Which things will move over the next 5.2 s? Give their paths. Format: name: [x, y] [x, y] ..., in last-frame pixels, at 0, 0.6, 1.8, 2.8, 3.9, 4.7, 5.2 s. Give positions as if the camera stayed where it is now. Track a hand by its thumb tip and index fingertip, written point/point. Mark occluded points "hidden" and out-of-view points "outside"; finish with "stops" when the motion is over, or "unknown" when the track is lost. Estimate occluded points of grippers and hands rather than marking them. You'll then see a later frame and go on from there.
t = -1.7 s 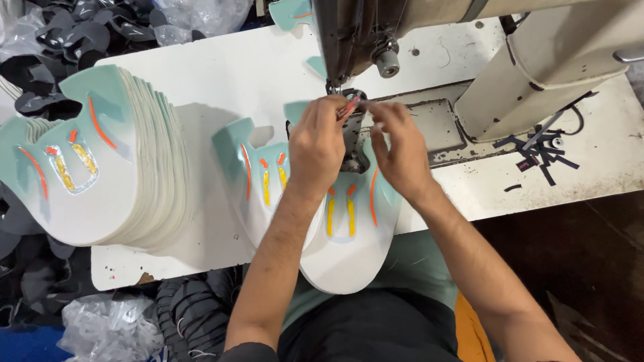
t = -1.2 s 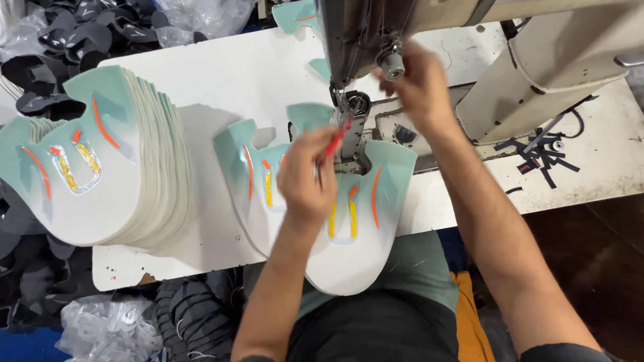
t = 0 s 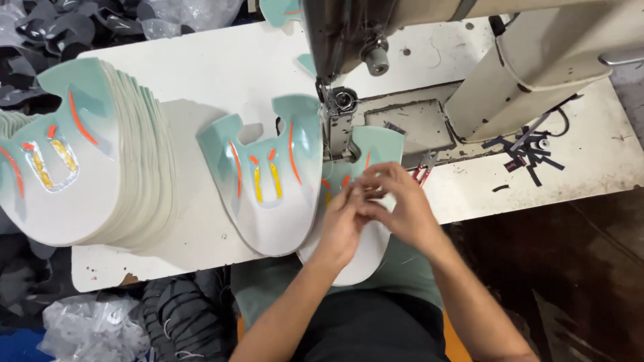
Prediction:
small metal bobbin with white thread: hidden hidden [348, 203] [360, 190] [341, 103] stops
left hand: [358, 189]/[371, 183] [332, 228]/[347, 227] [330, 196]/[332, 191] [325, 200]/[332, 204] [338, 231]/[340, 230] [346, 232]/[348, 234] [338, 164]/[352, 159]
right hand: [367, 201]/[367, 173] [447, 66]/[452, 72] [345, 209]/[346, 194] [363, 201]/[362, 183] [347, 107]/[346, 99] [345, 92]/[350, 83] [369, 162]/[357, 156]

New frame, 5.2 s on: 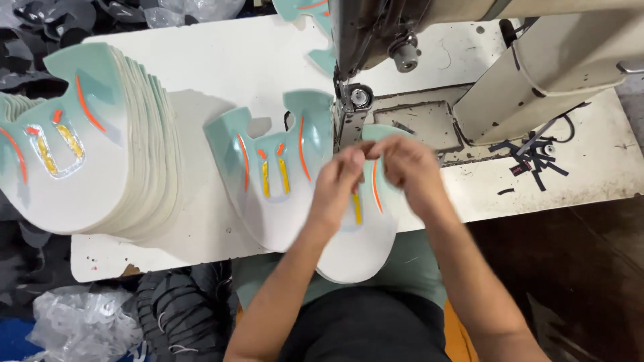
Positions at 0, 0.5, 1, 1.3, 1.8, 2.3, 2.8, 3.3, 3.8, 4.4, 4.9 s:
red thread snips: [434, 166] [440, 166] [376, 168] [411, 172] [458, 178] stops
metal bobbin cover cap: [402, 128] [402, 128] [402, 128] [402, 128] [402, 128] [411, 120] [419, 100] [379, 90] [366, 100] stops
mint and white shoe upper: [275, 180] [275, 180] [275, 180] [275, 180] [275, 180] [275, 180] [275, 180] [275, 180] [275, 180] [277, 180] [263, 216]
left hand: [361, 158]/[374, 153] [304, 222]/[312, 223] [324, 258]/[331, 258] [326, 278]/[333, 278] [408, 234]/[412, 224] [222, 227]/[211, 221] [231, 229]/[216, 223] [232, 229]/[214, 223] [234, 230]/[216, 225] [270, 214]/[227, 196] [252, 248]/[217, 224]
right hand: [389, 157]/[377, 151] [429, 175]/[449, 155] [375, 149]/[359, 167] [409, 146]/[403, 153] [461, 248]/[455, 255] [429, 134]/[411, 120] [420, 113]/[415, 100] [382, 97]/[384, 76] [377, 100]/[371, 87] [402, 82]/[402, 82] [315, 213]/[312, 197]

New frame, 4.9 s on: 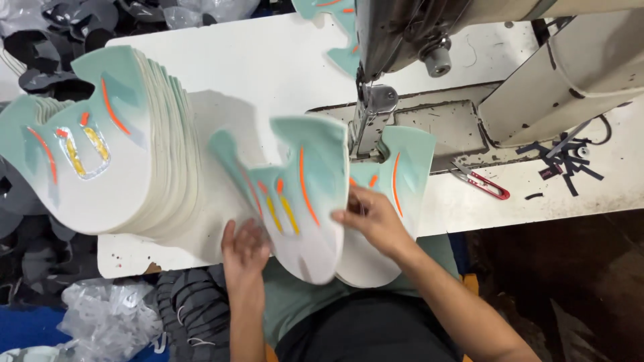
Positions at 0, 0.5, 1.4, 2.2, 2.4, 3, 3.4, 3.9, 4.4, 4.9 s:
mint and white shoe upper: [283, 214] [301, 241] [318, 216] [310, 154] [307, 134] [303, 93] [302, 74] [283, 84] [286, 119] [308, 142]
left hand: [272, 246]/[237, 221] [296, 283]/[288, 255] [311, 258]/[297, 231] [300, 195]/[285, 172] [298, 174]/[284, 153] [295, 133]/[277, 115] [300, 112]/[282, 100] [298, 144]/[295, 132] [325, 182]/[320, 178] [335, 233]/[319, 205]
right hand: [336, 212]/[333, 195] [354, 155]/[354, 170] [377, 118]/[367, 139] [384, 125]/[371, 140] [385, 128]/[372, 145] [492, 124]/[486, 116] [373, 131]/[360, 149] [377, 123]/[362, 131] [358, 143]/[347, 139] [375, 129]/[361, 131]

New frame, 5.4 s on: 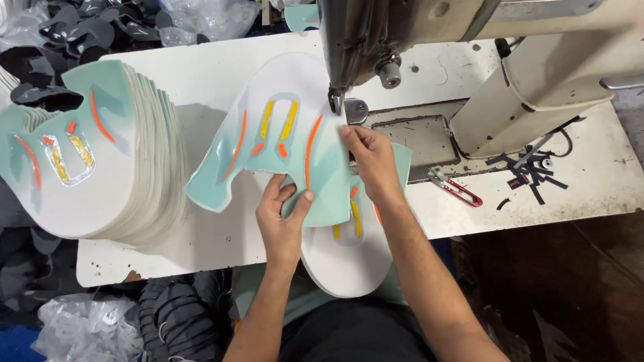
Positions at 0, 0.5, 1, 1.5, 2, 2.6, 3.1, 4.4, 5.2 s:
mint and white shoe upper: [278, 121] [273, 91] [261, 66] [273, 56] [290, 75] stops
mint and white shoe upper: [347, 227] [347, 227] [347, 227] [347, 227] [344, 211] [329, 214] [301, 247] [286, 217] [278, 212]
left hand: [312, 194]/[294, 167] [310, 142]/[290, 120] [301, 103]/[279, 86] [290, 100]/[283, 85] [328, 259]/[291, 228] [326, 264]/[286, 227] [295, 293]/[280, 265] [281, 262]/[269, 236] [273, 260]/[264, 236]
right hand: [344, 129]/[333, 139] [344, 150]/[338, 153] [404, 120]/[400, 115] [543, 109]/[594, 83] [392, 227]/[408, 197] [368, 241]/[369, 220] [354, 188]/[343, 183] [545, 99]/[591, 80] [361, 105]/[358, 92]

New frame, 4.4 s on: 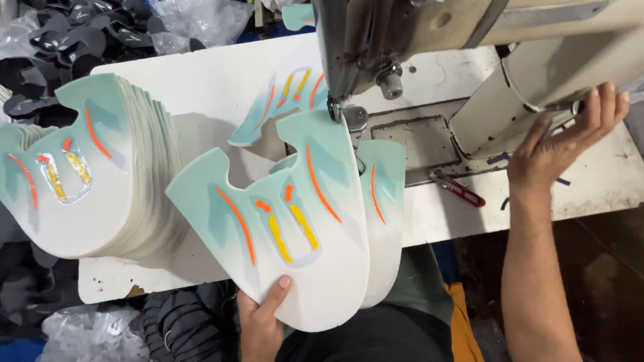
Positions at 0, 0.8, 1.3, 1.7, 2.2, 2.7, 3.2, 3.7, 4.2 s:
mint and white shoe upper: [292, 233] [284, 229] [286, 216] [283, 185] [277, 137] [269, 109] [250, 118] [253, 146] [277, 165]
left hand: [286, 277]/[273, 250] [277, 275]/[268, 249] [274, 257]/[267, 237] [273, 224]/[262, 208] [268, 176]/[256, 158] [266, 145]/[255, 133] [277, 172]/[277, 158] [304, 201]/[293, 186] [306, 262]/[290, 229]
right hand: [549, 109]/[596, 91] [363, 114]/[359, 101] [347, 182]/[334, 184] [345, 153]/[331, 159] [344, 157]/[330, 168] [342, 150]/[328, 165] [341, 149]/[330, 164] [324, 164]/[313, 157] [341, 153]/[327, 155]

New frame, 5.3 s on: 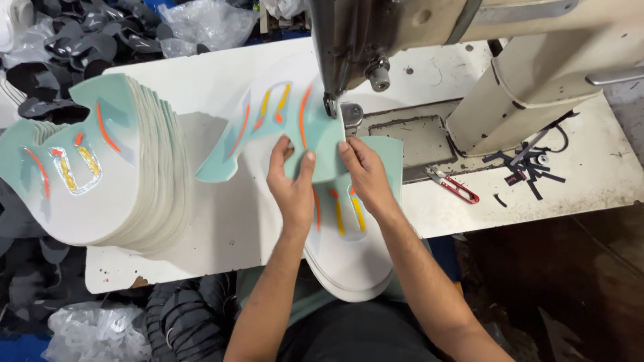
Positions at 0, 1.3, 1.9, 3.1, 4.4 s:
mint and white shoe upper: [273, 106] [291, 89] stops
mint and white shoe upper: [349, 214] [349, 209] [329, 230] [291, 217] [280, 213]
left hand: [312, 153]/[288, 137] [311, 238]/[281, 215] [315, 287]/[303, 257] [286, 263]/[283, 245] [277, 256]/[274, 240]
right hand: [343, 144]/[334, 151] [400, 215]/[414, 184] [377, 231]/[379, 202] [472, 120]/[474, 94] [373, 122]/[363, 126]

